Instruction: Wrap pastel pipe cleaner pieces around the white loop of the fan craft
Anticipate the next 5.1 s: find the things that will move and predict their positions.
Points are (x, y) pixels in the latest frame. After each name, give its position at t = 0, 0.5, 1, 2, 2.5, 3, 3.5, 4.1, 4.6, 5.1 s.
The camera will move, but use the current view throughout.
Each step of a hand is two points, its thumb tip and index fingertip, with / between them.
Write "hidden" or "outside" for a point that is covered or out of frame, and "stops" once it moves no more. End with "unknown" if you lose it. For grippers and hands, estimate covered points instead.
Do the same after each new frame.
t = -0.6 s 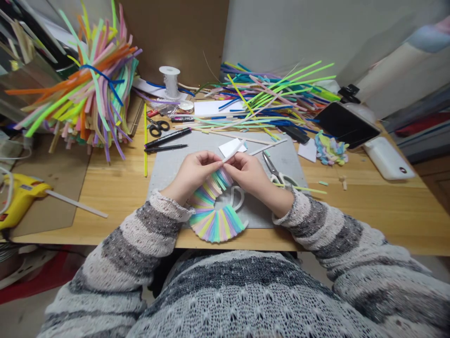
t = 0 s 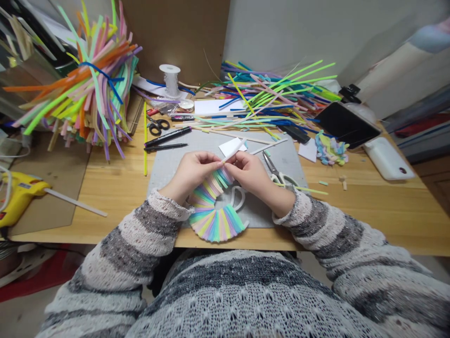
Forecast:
pastel pipe cleaner fan craft: (213, 209) (213, 210) (213, 210) (212, 212) (213, 215) (214, 216) (213, 216) stops
pale yellow pipe cleaner: (295, 188) (296, 187) (293, 185) (246, 137) (244, 135) (221, 105) (194, 106) (171, 104) (170, 88) (186, 115)
left hand: (226, 164)/(222, 164) (227, 164)/(222, 165) (227, 163)/(220, 166) (232, 167)/(225, 168) (229, 169)/(223, 169) (228, 168)/(224, 167) (229, 169)/(223, 163) (226, 166)/(221, 166) (224, 167)/(221, 166) (228, 173)/(222, 172)
right hand: (224, 165)/(227, 167) (223, 166)/(226, 169) (221, 167)/(223, 166) (228, 173)/(224, 171) (226, 177)/(220, 175) (223, 181)/(213, 172) (224, 177)/(216, 174) (223, 171)/(226, 174) stops

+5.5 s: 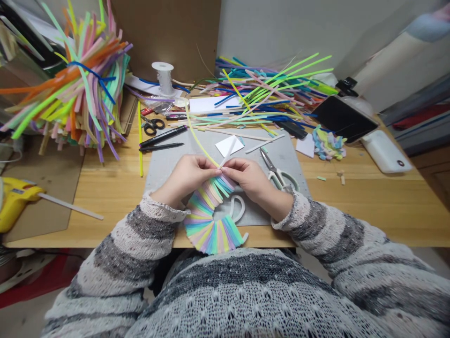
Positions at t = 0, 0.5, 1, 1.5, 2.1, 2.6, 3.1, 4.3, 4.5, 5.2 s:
pale yellow pipe cleaner: (195, 134) (200, 140) (201, 139) (215, 116) (240, 119) (238, 120) (221, 120) (174, 130) (113, 149) (279, 248)
left hand: (224, 172)/(216, 175) (224, 174)/(216, 178) (223, 179)/(215, 181) (226, 165)/(220, 167) (227, 169)/(222, 169) (226, 169)/(222, 169) (227, 170)/(221, 169) (226, 167)/(222, 168) (229, 168)/(225, 167) (229, 166)/(221, 163)
right hand: (220, 170)/(223, 172) (222, 173)/(224, 171) (219, 177)/(225, 177) (223, 166)/(227, 168) (224, 169)/(226, 166) (224, 168)/(227, 165) (223, 169)/(226, 169) (223, 167)/(230, 171) (225, 163)/(231, 168) (220, 166)/(225, 169)

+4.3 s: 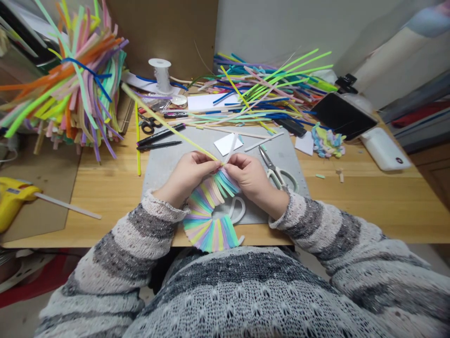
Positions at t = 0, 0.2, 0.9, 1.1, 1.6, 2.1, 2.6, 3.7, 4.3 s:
pastel pipe cleaner fan craft: (208, 217) (210, 213) (210, 217) (210, 217) (210, 217) (209, 212) (208, 204) stops
pale yellow pipe cleaner: (171, 128) (109, 147) (277, 246) (269, 253) (273, 251) (286, 255) (255, 202) stops
left hand: (224, 165)/(220, 166) (227, 166)/(223, 166) (227, 164)/(219, 161) (226, 165)/(219, 164) (226, 166)/(220, 167) (223, 160)/(218, 166) (209, 152)/(207, 159) (220, 163)/(214, 164) (219, 159)/(214, 159)
right hand: (221, 165)/(228, 169) (223, 162)/(230, 166) (218, 165)/(223, 168) (217, 166)/(224, 168) (218, 166)/(228, 167) (228, 156)/(233, 160) (220, 178)/(232, 183) (231, 151)/(231, 134) (227, 153)/(228, 132)

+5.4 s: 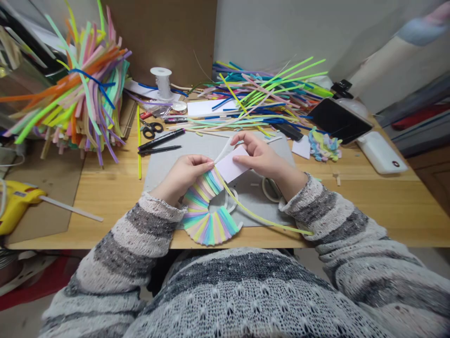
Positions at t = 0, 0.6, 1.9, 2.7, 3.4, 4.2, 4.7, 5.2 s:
pastel pipe cleaner fan craft: (206, 211) (206, 212) (202, 199) (202, 199) (203, 208) (204, 214) stops
pale yellow pipe cleaner: (253, 216) (253, 215) (244, 193) (237, 172) (217, 185) (216, 169) (215, 172) (212, 176)
small white card: (233, 164) (232, 165) (218, 148) (215, 144) (229, 177) hidden hidden (217, 174)
left hand: (217, 165)/(214, 166) (218, 165)/(214, 167) (207, 155)/(204, 158) (204, 153)/(201, 155) (213, 171)/(209, 172) (208, 174)/(209, 177) (208, 176)/(210, 172) (208, 177)/(214, 173)
right hand: (233, 161)/(234, 145) (233, 160)/(237, 145) (225, 168)/(231, 170) (223, 169)/(224, 176) (227, 189)/(230, 189) (216, 173)/(215, 173) (218, 174)/(216, 172) (219, 185)/(218, 186)

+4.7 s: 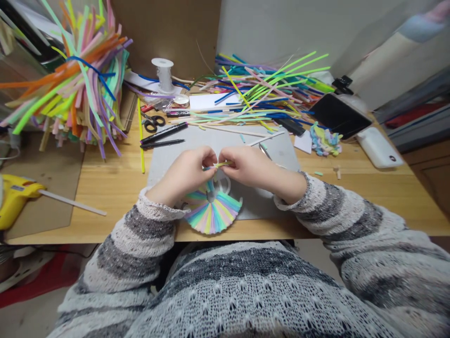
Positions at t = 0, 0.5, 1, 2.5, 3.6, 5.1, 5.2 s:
pastel pipe cleaner fan craft: (210, 207) (210, 207) (210, 205) (206, 195) (209, 206) stops
pale yellow pipe cleaner: (220, 165) (218, 169) (216, 169) (216, 161) (222, 172) (226, 177) (224, 179)
small white card: hidden (230, 164) (231, 165) (227, 146) hidden hidden hidden
left hand: (214, 169)/(215, 165) (213, 170)/(219, 166) (218, 170)/(217, 170) (213, 149)/(205, 153) (218, 172)/(214, 175) (225, 173)/(221, 171) (225, 175)/(221, 172)
right hand: (224, 167)/(221, 166) (225, 178)/(223, 179) (225, 181)/(222, 182) (224, 172)/(225, 175) (223, 171)/(225, 176) (228, 174)/(223, 176) (228, 174)/(222, 176)

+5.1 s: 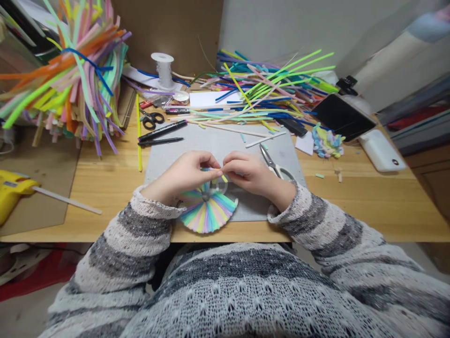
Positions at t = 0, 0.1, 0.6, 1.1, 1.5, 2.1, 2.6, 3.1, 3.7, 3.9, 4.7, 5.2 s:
pale yellow pipe cleaner: (224, 177) (223, 180) (217, 171) (217, 172) (215, 177) (220, 171) (221, 171) (222, 159) (224, 158) (223, 159) (220, 161) (223, 159)
small white card: hidden hidden hidden hidden (232, 169) (234, 160) (234, 158) (229, 143) (232, 142) (233, 144) (236, 149) (181, 119)
left hand: (224, 174)/(220, 172) (224, 176)/(219, 172) (219, 175)/(218, 171) (220, 173)/(217, 173) (218, 167)/(215, 170) (220, 159)/(215, 160) (219, 161)/(214, 162) (217, 152)/(211, 153) stops
right hand: (227, 174)/(221, 177) (227, 174)/(221, 176) (228, 174)/(226, 173) (228, 174)/(225, 173) (229, 172)/(225, 160) (228, 162)/(228, 159) (230, 158)/(231, 157) (231, 159)/(227, 157) (233, 165)/(229, 153) (233, 168)/(229, 154) (228, 175)/(228, 164) (232, 173)/(229, 156)

